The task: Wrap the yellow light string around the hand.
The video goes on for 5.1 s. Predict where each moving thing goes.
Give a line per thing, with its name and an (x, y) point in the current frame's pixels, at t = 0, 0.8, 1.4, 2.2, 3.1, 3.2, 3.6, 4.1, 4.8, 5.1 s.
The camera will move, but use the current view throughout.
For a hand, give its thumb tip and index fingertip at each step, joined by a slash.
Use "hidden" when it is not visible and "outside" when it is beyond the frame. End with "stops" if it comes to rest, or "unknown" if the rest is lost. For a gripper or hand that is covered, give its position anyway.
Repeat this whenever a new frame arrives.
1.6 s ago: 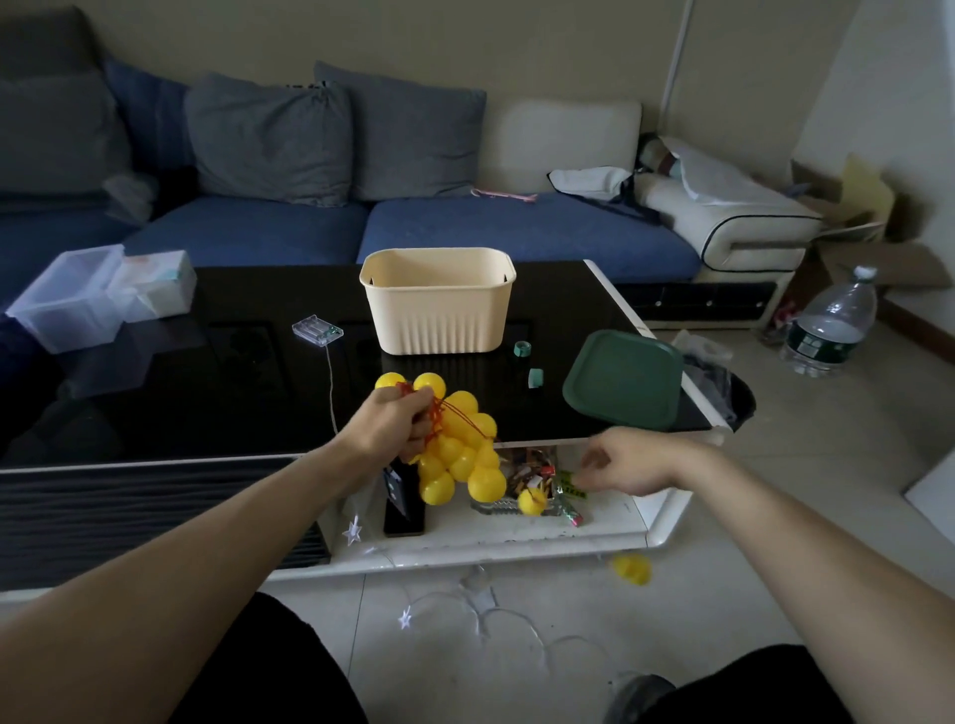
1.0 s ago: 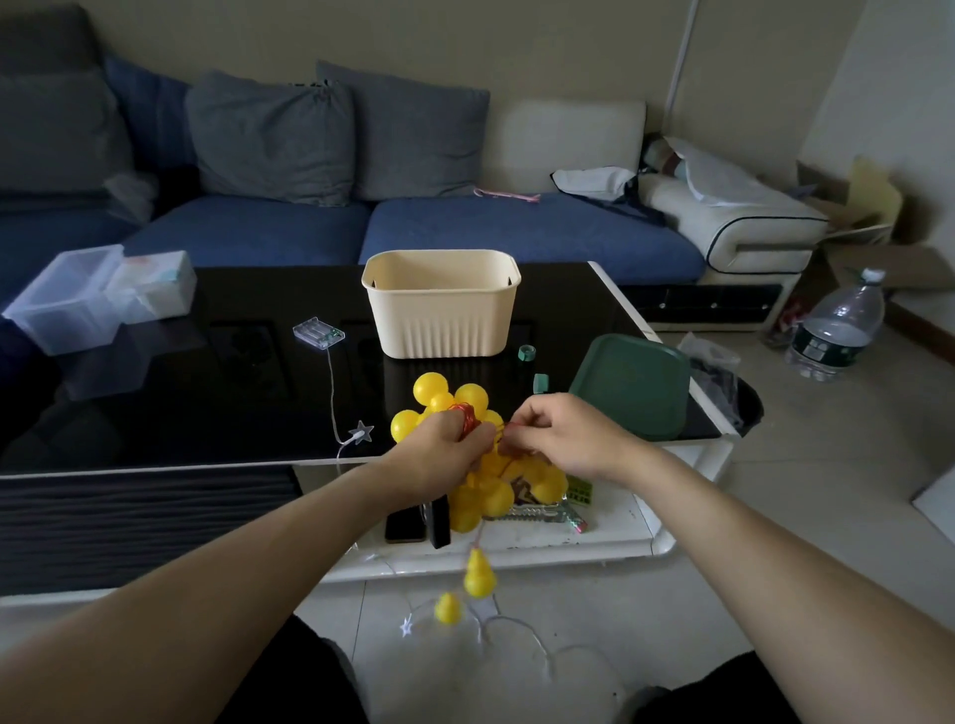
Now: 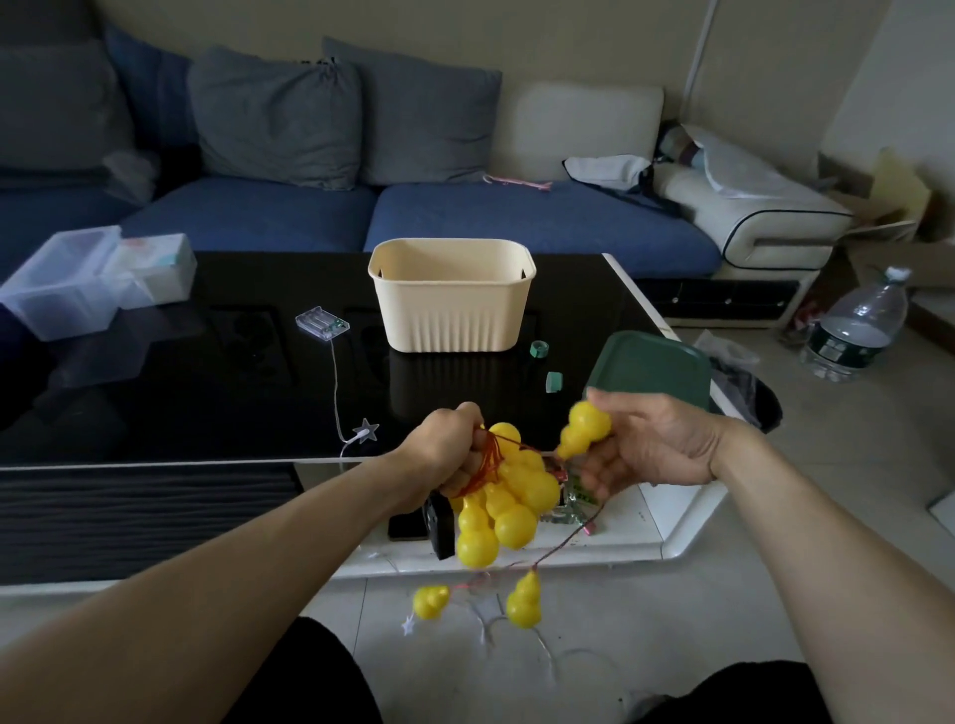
yellow gourd light string with red wire: (503, 490) (502, 456) (520, 499) (489, 531) (443, 530) (441, 530) (469, 485) (463, 451) (458, 472) (501, 509)
left hand: (476, 425)/(470, 438) (458, 370)/(471, 389) (515, 420)/(523, 448) (518, 466)/(491, 496) (475, 443)/(459, 483) (471, 440)/(443, 470) (441, 396)/(439, 434) (417, 375)/(435, 409) (477, 397)/(474, 428) (514, 424)/(506, 459)
right hand: (576, 404)/(556, 462) (532, 438)/(513, 448) (484, 451)/(514, 425) (503, 449)/(508, 449) (529, 411)/(541, 447) (541, 408)/(549, 451) (556, 416)/(568, 441) (481, 455)/(496, 467) (479, 469)/(457, 475) (499, 453)/(512, 438)

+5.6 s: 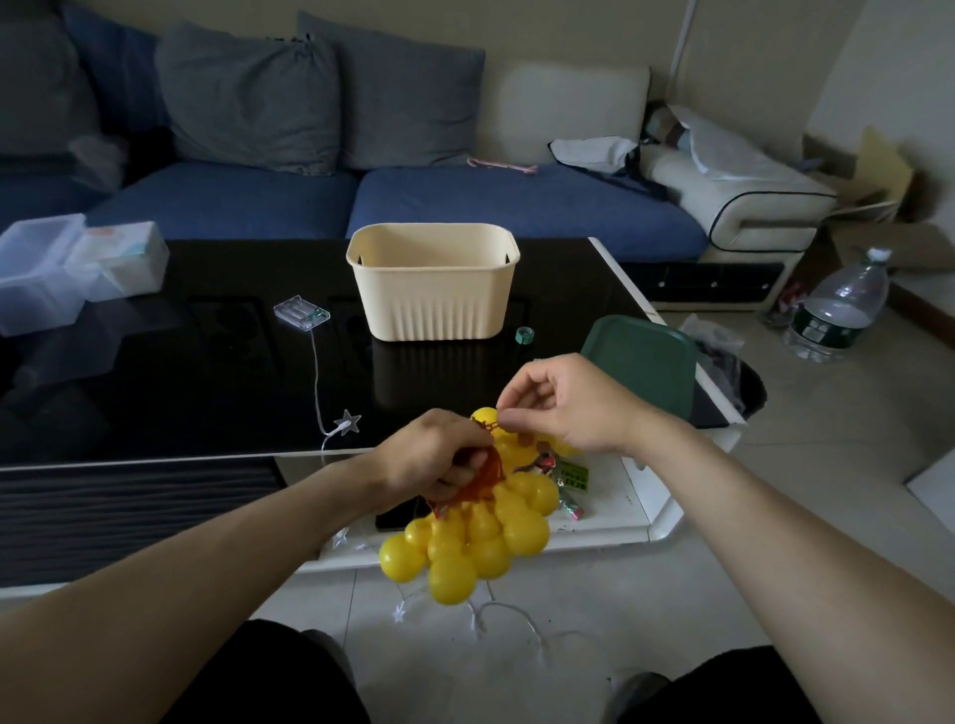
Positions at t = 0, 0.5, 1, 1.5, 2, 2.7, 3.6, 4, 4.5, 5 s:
yellow gourd light string with red wire: (477, 517) (458, 519) (450, 540) (491, 504) (498, 500) (484, 493) (505, 454) (497, 445) (488, 439) (481, 440)
curled green tape strip: (534, 369) (534, 369) (534, 369) (534, 369) (534, 369) (534, 369) (490, 381) (502, 390) (510, 396) (496, 393)
left hand: (491, 436)/(470, 462) (484, 422)/(452, 448) (468, 381)/(447, 459) (487, 400)/(495, 432) (488, 428)/(496, 457) (468, 431)/(481, 451) (465, 364)/(478, 396) (488, 366)/(489, 403) (486, 363)/(484, 403) (480, 359)/(478, 393)
right hand: (496, 419)/(498, 413) (497, 430)/(494, 415) (462, 481)/(452, 447) (483, 429)/(494, 422) (492, 429)/(485, 423) (559, 400)/(527, 361) (477, 374)/(499, 370) (492, 378)/(502, 374) (502, 387)/(493, 385) (502, 388)/(500, 417)

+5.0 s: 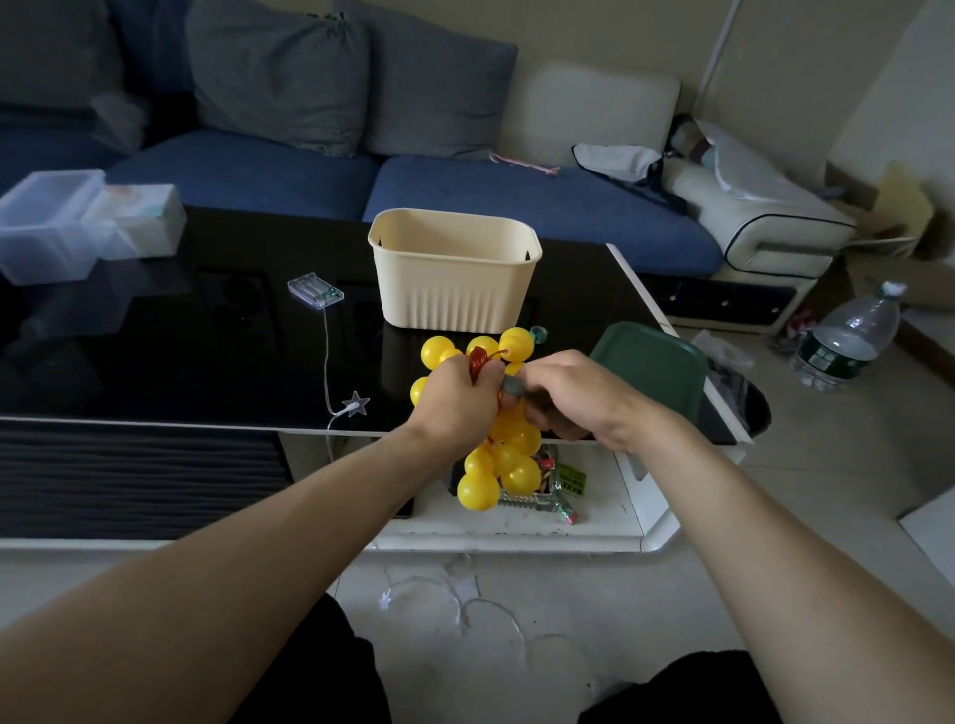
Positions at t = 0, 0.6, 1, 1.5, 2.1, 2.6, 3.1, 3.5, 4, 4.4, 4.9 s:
yellow gourd light string with red wire: (492, 433) (500, 411) (516, 401) (520, 425) (517, 409) (523, 425) (531, 438) (518, 440) (500, 437) (506, 438) (515, 438)
curled green tape strip: (513, 387) (532, 363) (544, 348) (550, 384) (544, 371) (574, 412) (592, 408) (570, 419) (543, 417) (541, 402) (545, 400)
left hand: (498, 352)/(494, 385) (489, 339)/(496, 361) (518, 346)/(528, 356) (519, 384)/(539, 396) (525, 378)/(533, 389) (523, 389)/(537, 405) (536, 385)/(537, 404) (537, 425)/(541, 407) (514, 416)/(518, 408) (511, 392)/(518, 375) (518, 378)/(519, 378)
right hand: (518, 383)/(514, 412) (500, 356)/(506, 370) (546, 343)/(558, 366) (530, 373)/(534, 388) (545, 373)/(538, 391) (536, 393)/(522, 404) (528, 390)/(548, 388) (491, 387)/(508, 399) (493, 393)/(503, 396) (499, 378)/(497, 387) (511, 365)/(513, 377)

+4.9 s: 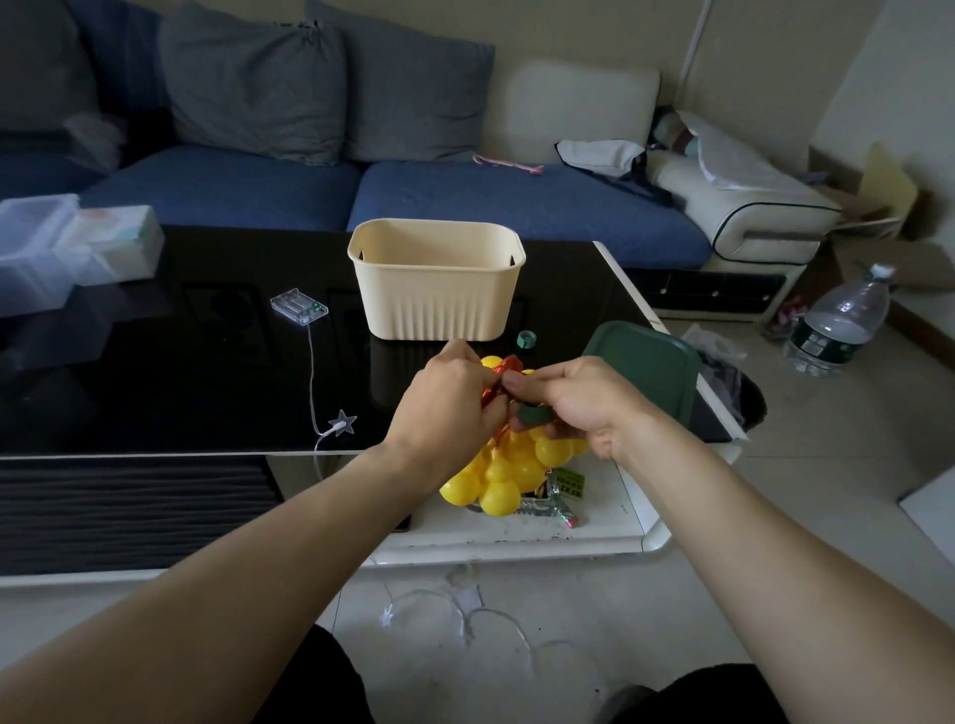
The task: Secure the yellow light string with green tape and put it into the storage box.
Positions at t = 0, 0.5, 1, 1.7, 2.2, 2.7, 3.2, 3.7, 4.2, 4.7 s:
yellow gourd light string with red wire: (504, 452) (499, 446) (502, 460) (474, 475) (478, 486) (465, 513) (471, 502) (469, 481) (469, 474) (457, 475)
curled green tape strip: (533, 412) (518, 400) (520, 412) (509, 433) (530, 430) (519, 422) (486, 393) (455, 401) (459, 407) (449, 412)
left hand: (505, 390)/(506, 390) (497, 377)/(509, 391) (500, 384)/(506, 420) (484, 418)/(469, 442) (499, 430)/(486, 448) (486, 445)/(466, 471) (490, 432)/(505, 438) (462, 406)/(450, 427) (456, 396)/(455, 419) (456, 404)/(466, 418)
right hand: (497, 378)/(500, 390) (497, 375)/(488, 379) (492, 386)/(482, 388) (489, 413)/(494, 440) (501, 413)/(499, 436) (491, 435)/(482, 428) (482, 402)/(458, 419) (467, 425)/(459, 396) (470, 410)/(463, 393) (465, 415)/(456, 399)

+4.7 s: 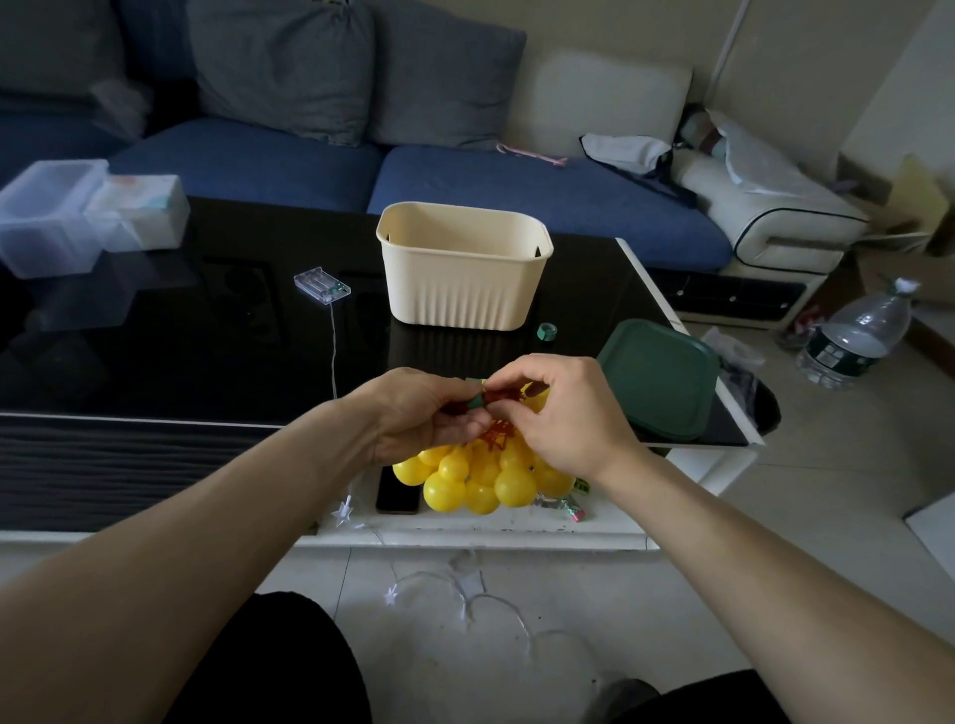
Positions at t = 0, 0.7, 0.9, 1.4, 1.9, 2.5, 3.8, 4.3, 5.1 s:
curled green tape strip: (476, 397) (490, 406) (490, 408) (467, 390) (485, 380) (468, 378) (490, 378) (508, 382) (489, 391)
left hand: (482, 390)/(491, 405) (493, 388)/(482, 420) (494, 385)/(477, 427) (466, 364)/(466, 408) (482, 352)/(470, 404) (466, 354)/(472, 390) (474, 376)/(487, 382) (497, 382)/(498, 398) (490, 380)/(484, 369)
right hand: (492, 401)/(484, 385) (505, 395)/(498, 389) (506, 395)/(497, 385) (470, 403)/(476, 395) (491, 388)/(487, 378) (475, 399)/(475, 392) (489, 362)/(482, 373) (493, 361)/(490, 372) (489, 397)/(506, 374)

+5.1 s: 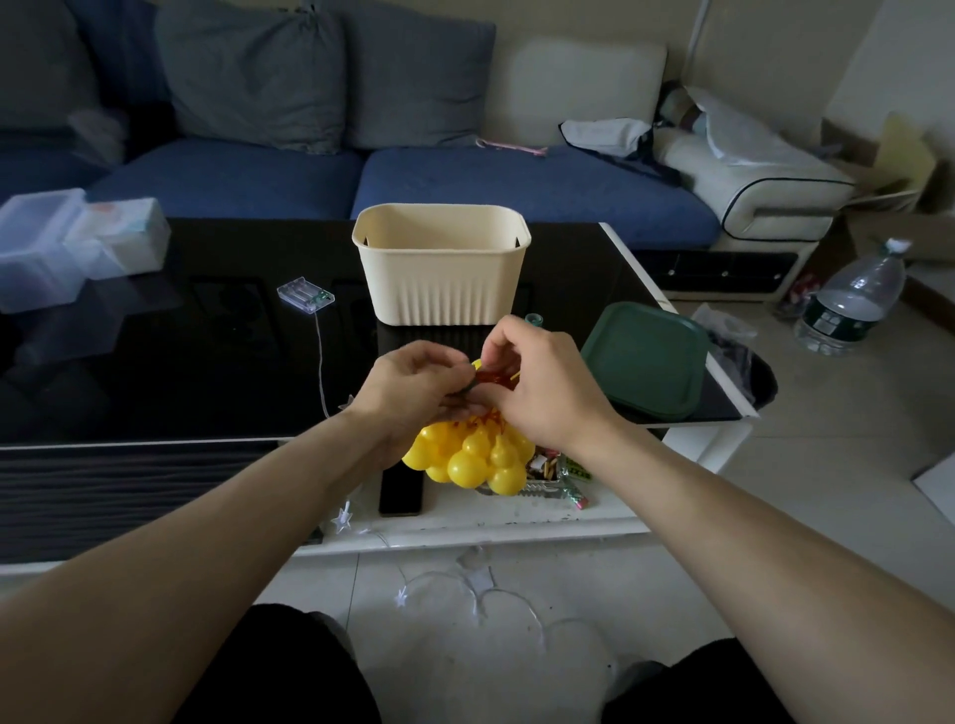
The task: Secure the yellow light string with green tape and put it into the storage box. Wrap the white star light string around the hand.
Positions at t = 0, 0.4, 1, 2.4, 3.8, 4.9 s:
yellow gourd light string with red wire: (473, 443) (485, 449) (480, 465) (496, 456) (487, 244) (479, 229)
left hand: (471, 374)/(464, 364) (481, 370)/(478, 401) (462, 375)/(458, 418) (482, 375)/(494, 394) (463, 190)/(467, 213) (463, 228)/(439, 261)
right hand: (471, 391)/(485, 366) (493, 374)/(509, 373) (474, 407)/(476, 389) (466, 401)/(489, 383) (570, 357)/(561, 351) (555, 376)/(545, 367)

